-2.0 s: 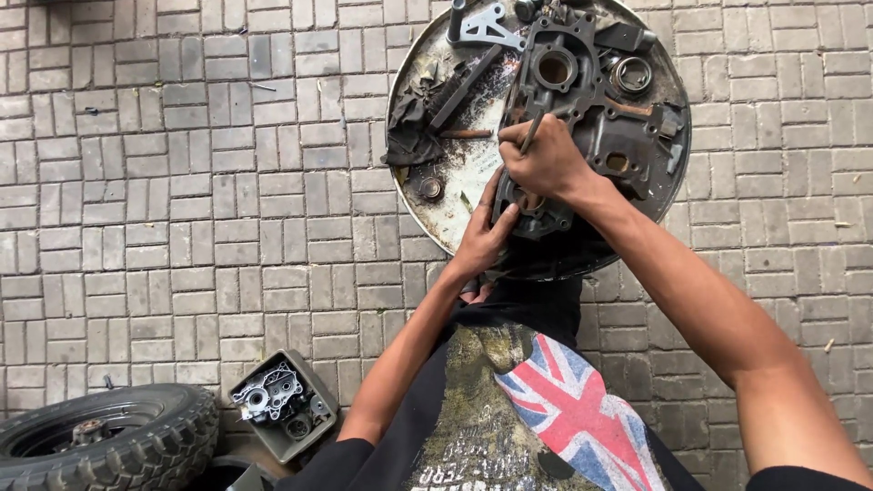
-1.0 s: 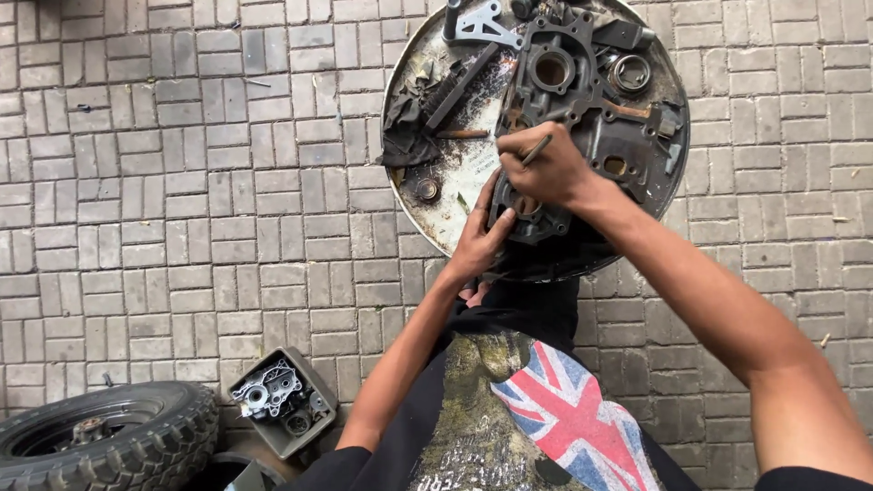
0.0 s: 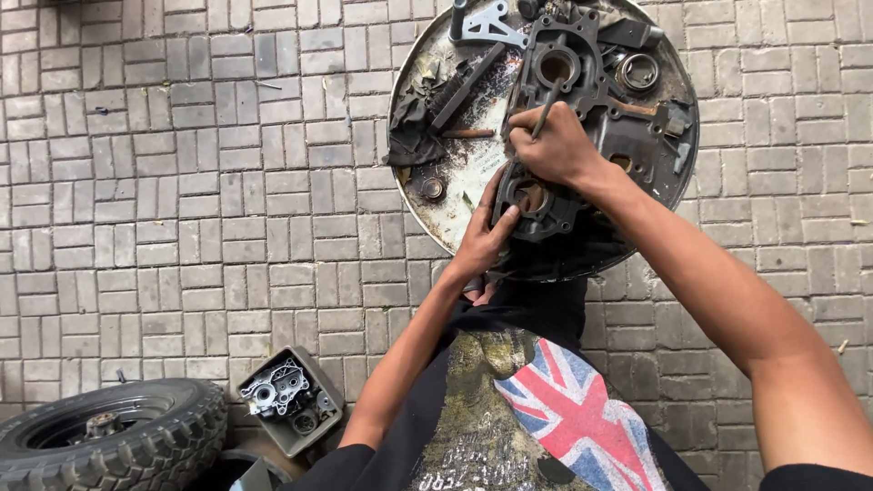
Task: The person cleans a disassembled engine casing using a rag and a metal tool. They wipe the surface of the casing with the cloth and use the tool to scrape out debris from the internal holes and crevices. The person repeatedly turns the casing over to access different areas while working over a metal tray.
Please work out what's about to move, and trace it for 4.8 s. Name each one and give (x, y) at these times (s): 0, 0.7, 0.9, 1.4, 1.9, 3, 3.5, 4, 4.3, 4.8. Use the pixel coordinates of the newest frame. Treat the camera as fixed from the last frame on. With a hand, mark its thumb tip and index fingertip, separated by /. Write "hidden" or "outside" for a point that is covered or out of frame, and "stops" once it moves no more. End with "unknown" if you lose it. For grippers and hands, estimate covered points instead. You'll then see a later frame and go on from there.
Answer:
thin metal scraping tool: (544, 112) (555, 117) (556, 125) (556, 135) (516, 165) (551, 137) (531, 134) (533, 118) (525, 126) (530, 121)
right hand: (519, 137)/(525, 155) (522, 140)/(529, 163) (524, 143)/(528, 163) (524, 141)/(527, 155) (500, 166)/(499, 171) (519, 146)/(511, 162) (507, 157)/(505, 163) (511, 147)/(494, 153) (509, 147)/(508, 158) (511, 147)/(526, 161)

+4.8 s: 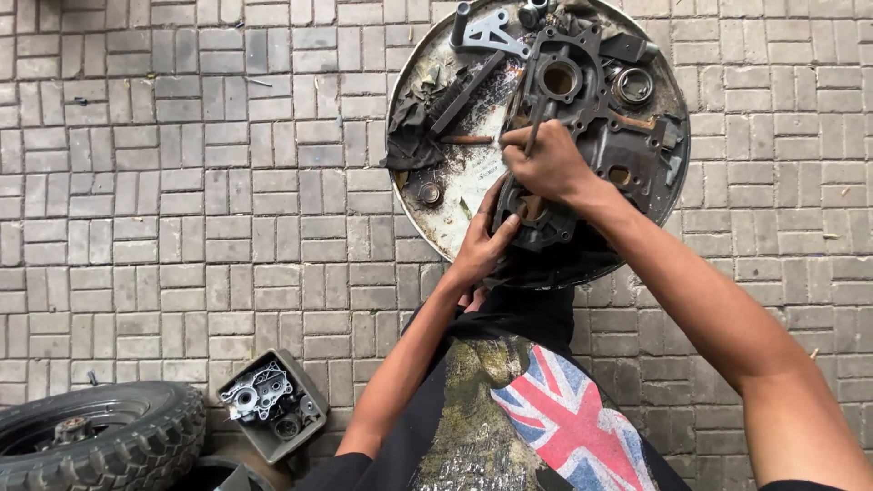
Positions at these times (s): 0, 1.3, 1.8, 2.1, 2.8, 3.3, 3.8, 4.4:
thin metal scraping tool: (533, 130) (507, 130) (507, 143) (506, 133) (524, 125) (546, 114) (518, 148) (531, 146)
right hand: (513, 155)/(528, 170) (496, 163)/(500, 178) (498, 160)/(515, 172) (503, 148)/(523, 164) (512, 145)/(529, 156) (520, 137)/(522, 150) (502, 169)/(513, 177) (506, 161)/(524, 178)

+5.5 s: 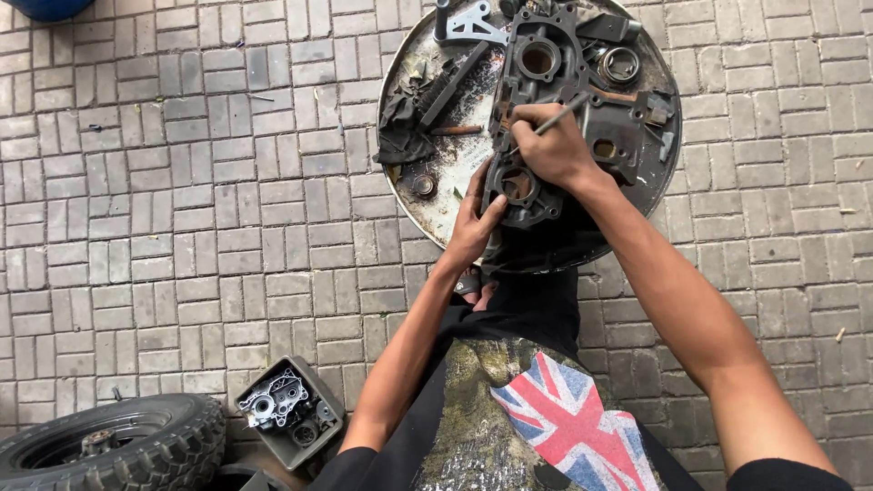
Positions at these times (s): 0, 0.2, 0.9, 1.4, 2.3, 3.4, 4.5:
thin metal scraping tool: (557, 117) (536, 120) (524, 137) (529, 141) (562, 119) (525, 126) (552, 118)
right hand: (517, 130)/(510, 146) (510, 139)/(506, 156) (499, 154)/(484, 168) (492, 156)/(485, 162) (532, 131)/(523, 144) (500, 145)/(470, 145) (516, 138)/(504, 144)

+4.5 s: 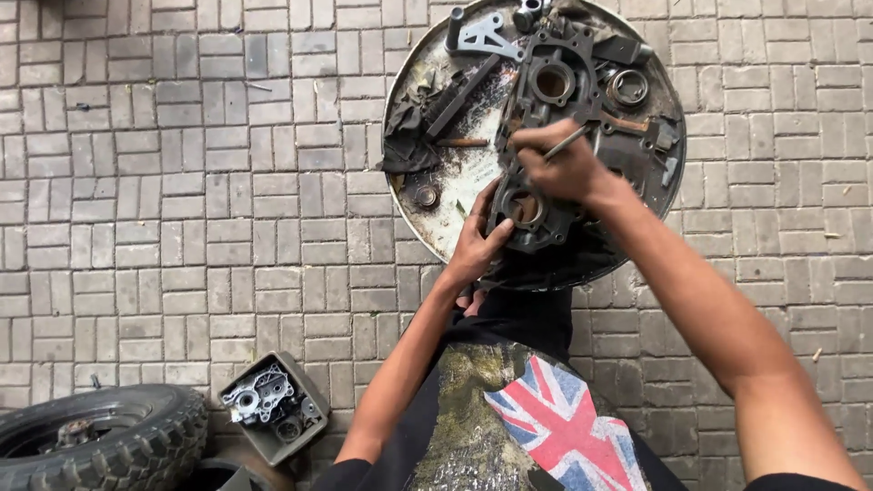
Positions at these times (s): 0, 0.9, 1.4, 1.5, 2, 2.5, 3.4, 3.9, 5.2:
thin metal scraping tool: (563, 143) (583, 129) (569, 160) (555, 162) (577, 162) (660, 220) (608, 286) (619, 230) (624, 236)
small dark greasy rag: hidden hidden hidden hidden hidden hidden (498, 263) (488, 265) (589, 282)
left hand: (509, 221)/(499, 176) (510, 224)/(500, 178) (510, 226)/(501, 179) (507, 225)/(498, 179) (509, 224)/(500, 178) (505, 222)/(498, 177) (507, 221)/(492, 174) (447, 251)/(488, 253) (550, 308)/(574, 228)
right hand: (526, 160)/(513, 165) (548, 152)/(548, 169) (534, 156)/(529, 173) (529, 149)/(521, 168) (551, 151)/(546, 164) (637, 202)/(616, 208) (629, 267)/(597, 275) (612, 227)/(622, 212) (561, 264)/(570, 275)

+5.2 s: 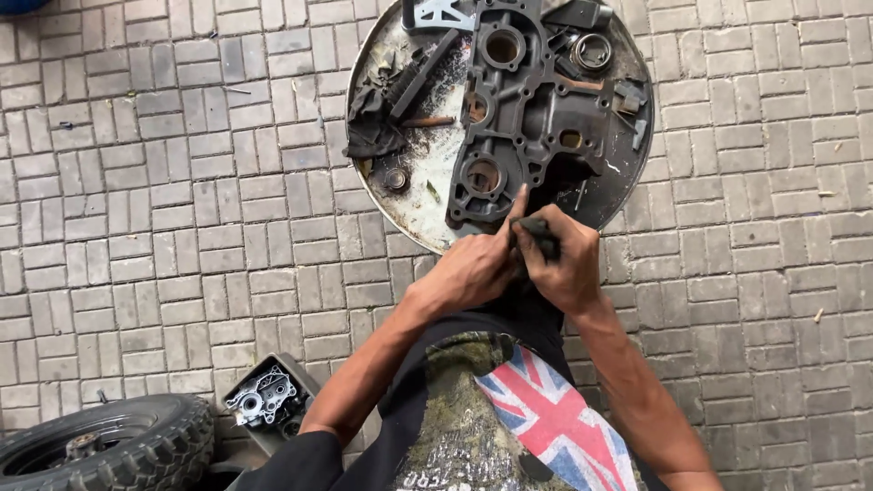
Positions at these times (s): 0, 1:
left hand: (510, 271)/(525, 186) (510, 243)/(538, 152)

